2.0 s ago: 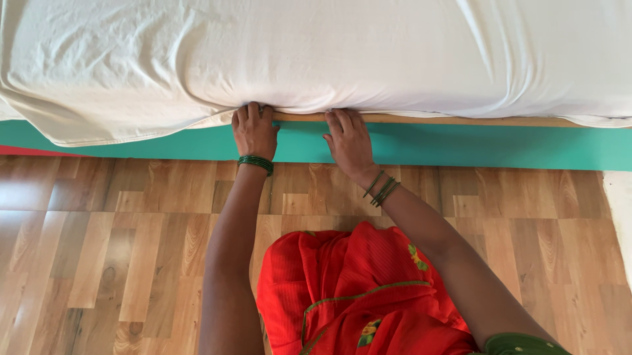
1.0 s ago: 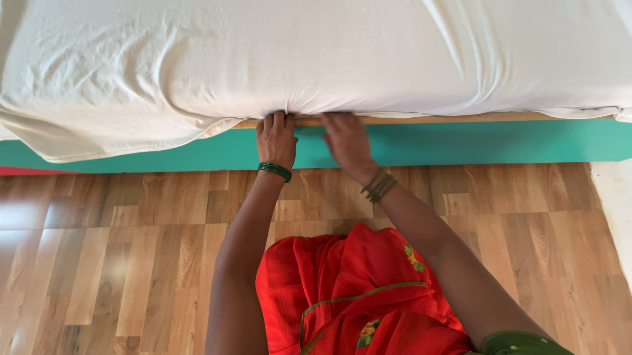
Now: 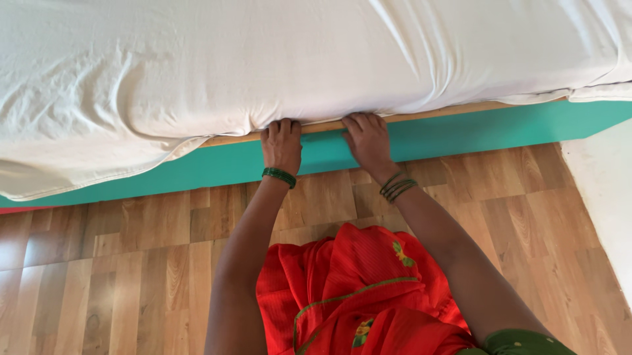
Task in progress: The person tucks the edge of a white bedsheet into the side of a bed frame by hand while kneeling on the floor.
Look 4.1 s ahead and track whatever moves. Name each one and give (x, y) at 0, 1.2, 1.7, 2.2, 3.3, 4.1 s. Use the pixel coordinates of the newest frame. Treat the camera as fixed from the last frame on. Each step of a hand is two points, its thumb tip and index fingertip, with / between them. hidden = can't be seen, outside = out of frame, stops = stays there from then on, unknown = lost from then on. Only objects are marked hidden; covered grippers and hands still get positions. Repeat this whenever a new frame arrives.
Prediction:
white bedsheet: (331, 57) (337, 53) (331, 54) (337, 55) (328, 59) (357, 67)
left hand: (296, 144)/(295, 124) (334, 137)/(334, 122) (351, 134)/(351, 117) (349, 140)/(353, 119) (302, 140)/(291, 122) (325, 140)/(309, 120)
right hand: (343, 133)/(344, 118) (356, 139)/(366, 118) (361, 126)/(362, 117) (360, 139)/(363, 119) (359, 132)/(366, 114) (388, 124)/(400, 108)

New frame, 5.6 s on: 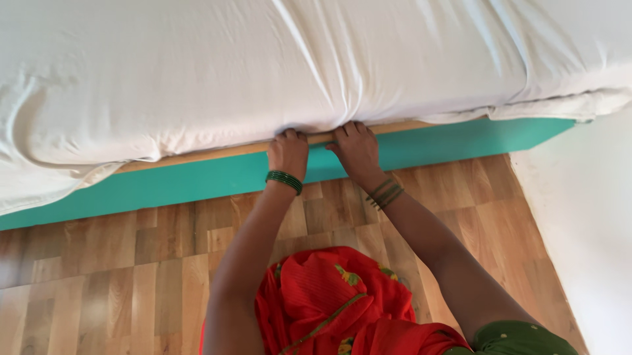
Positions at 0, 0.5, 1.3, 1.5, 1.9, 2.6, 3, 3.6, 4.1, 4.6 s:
white bedsheet: (301, 67) (286, 56) (281, 64) (281, 61) (291, 56) (318, 70) (330, 81) (326, 79) (328, 82) (327, 84)
left hand: (296, 146)/(296, 139) (300, 140)/(302, 140) (304, 133)/(305, 131) (306, 134)/(307, 132) (308, 127)/(310, 127) (291, 137)/(291, 134) (358, 157)/(355, 130) (365, 149)/(360, 128) (369, 140)/(374, 128) (364, 139)/(369, 126)
right hand: (328, 149)/(335, 132) (330, 147)/(342, 132) (327, 134)/(339, 118) (330, 137)/(339, 120) (330, 135)/(338, 117) (360, 140)/(363, 122) (365, 140)/(368, 123) (379, 143)/(387, 125) (381, 143)/(387, 129) (396, 142)/(404, 120)

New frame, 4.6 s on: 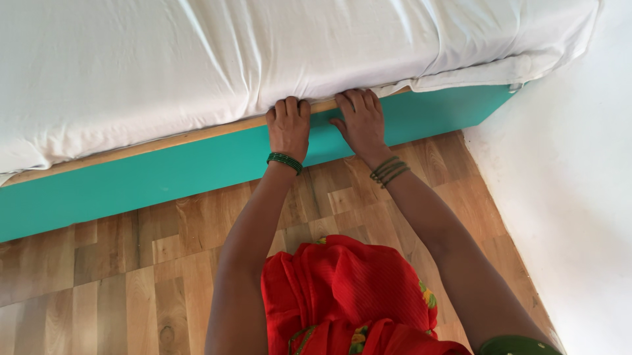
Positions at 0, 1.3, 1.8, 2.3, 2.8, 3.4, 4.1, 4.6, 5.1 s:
white bedsheet: (245, 57) (244, 48) (245, 49) (246, 47) (240, 48) (248, 47) (249, 38) (250, 29) (255, 21)
left hand: (299, 121)/(302, 105) (320, 112)/(324, 99) (342, 116)/(337, 89) (342, 111)/(340, 87) (347, 103)/(350, 80) (349, 92)/(350, 76) (370, 91)/(374, 68) (375, 86)/(377, 68) (375, 88)/(376, 73)
right hand: (334, 123)/(338, 96) (360, 114)/(368, 87) (356, 95)/(363, 79) (361, 115)/(370, 82) (356, 91)/(360, 80) (372, 110)/(378, 77) (379, 83)/(381, 66) (384, 85)/(384, 65) (386, 89)/(386, 67)

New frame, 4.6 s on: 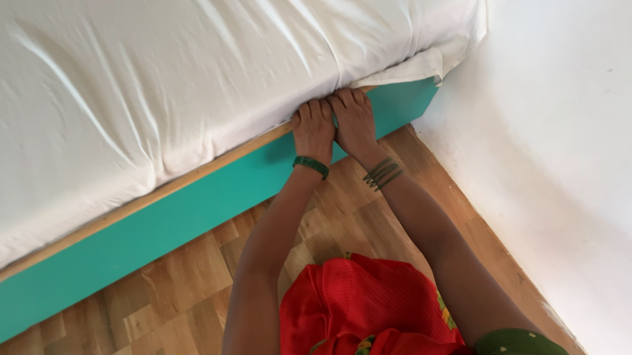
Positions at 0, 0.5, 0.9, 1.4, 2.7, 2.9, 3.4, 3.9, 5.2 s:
white bedsheet: (180, 87) (183, 79) (185, 92) (189, 93) (211, 83) (214, 85) (215, 83) (221, 81) (242, 66)
left hand: (324, 118)/(322, 101) (324, 120)/(321, 106) (303, 123)/(304, 109) (309, 126)/(307, 108) (342, 115)/(342, 103) (343, 113)/(341, 101) (366, 109)/(366, 85) (365, 103)/(366, 86) (371, 109)/(375, 82)
right hand: (331, 117)/(326, 99) (333, 121)/(328, 101) (351, 116)/(348, 92) (354, 115)/(356, 91) (379, 117)/(386, 87) (370, 112)/(384, 83) (372, 105)/(382, 82) (398, 107)/(407, 73) (473, 20)/(476, 26)

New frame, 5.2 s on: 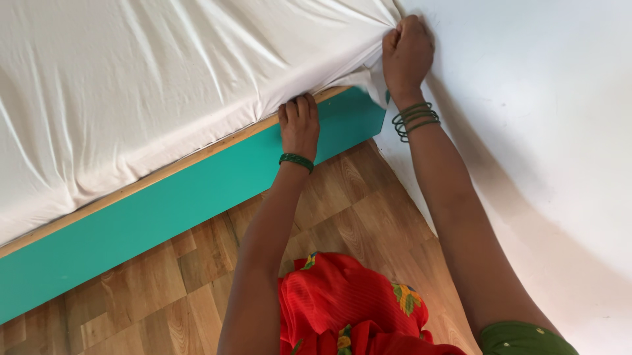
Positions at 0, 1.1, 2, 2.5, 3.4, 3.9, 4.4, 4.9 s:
white bedsheet: (160, 84) (156, 79) (156, 72) (164, 66) (160, 62) (156, 66) (129, 95) (117, 118)
left hand: (305, 118)/(305, 93) (319, 105)/(320, 82) (343, 88)/(342, 77) (341, 100)/(344, 70) (344, 111)/(347, 68) (357, 112)/(353, 68) (246, 135)/(237, 109) (245, 143)/(234, 114)
right hand: (392, 28)/(396, 35) (373, 69)/(375, 63) (366, 89)/(369, 69) (365, 74)/(361, 70) (376, 70)/(373, 50) (368, 73)/(371, 72) (364, 65)/(364, 60) (260, 126)/(248, 107)

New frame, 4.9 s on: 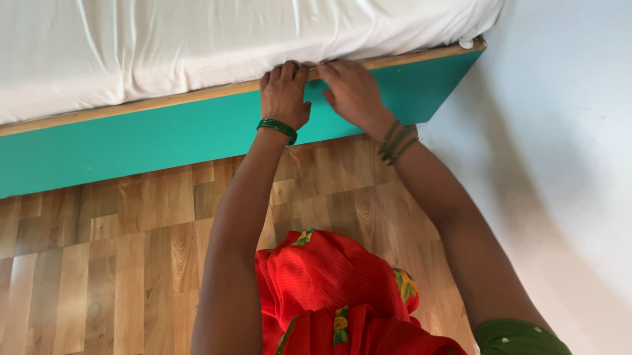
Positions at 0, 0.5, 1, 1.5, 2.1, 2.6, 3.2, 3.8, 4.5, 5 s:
white bedsheet: (193, 41) (187, 45) (187, 30) (188, 23) (185, 18) (194, 18) (199, 11) (203, 8) (211, 11) (209, 10)
left hand: (307, 104)/(305, 70) (301, 103)/(303, 71) (225, 111)/(216, 86) (240, 97)/(227, 74) (255, 98)/(257, 77) (269, 81)/(270, 70) (275, 87)/(277, 79) (273, 83)/(278, 68) stops
right hand: (328, 89)/(324, 66) (307, 83)/(311, 68) (304, 94)/(315, 75) (266, 98)/(272, 66) (269, 96)/(275, 78) (302, 88)/(298, 62) (296, 92)/(303, 70) (325, 83)/(335, 57) (355, 66)/(373, 50) (341, 74)/(349, 57)

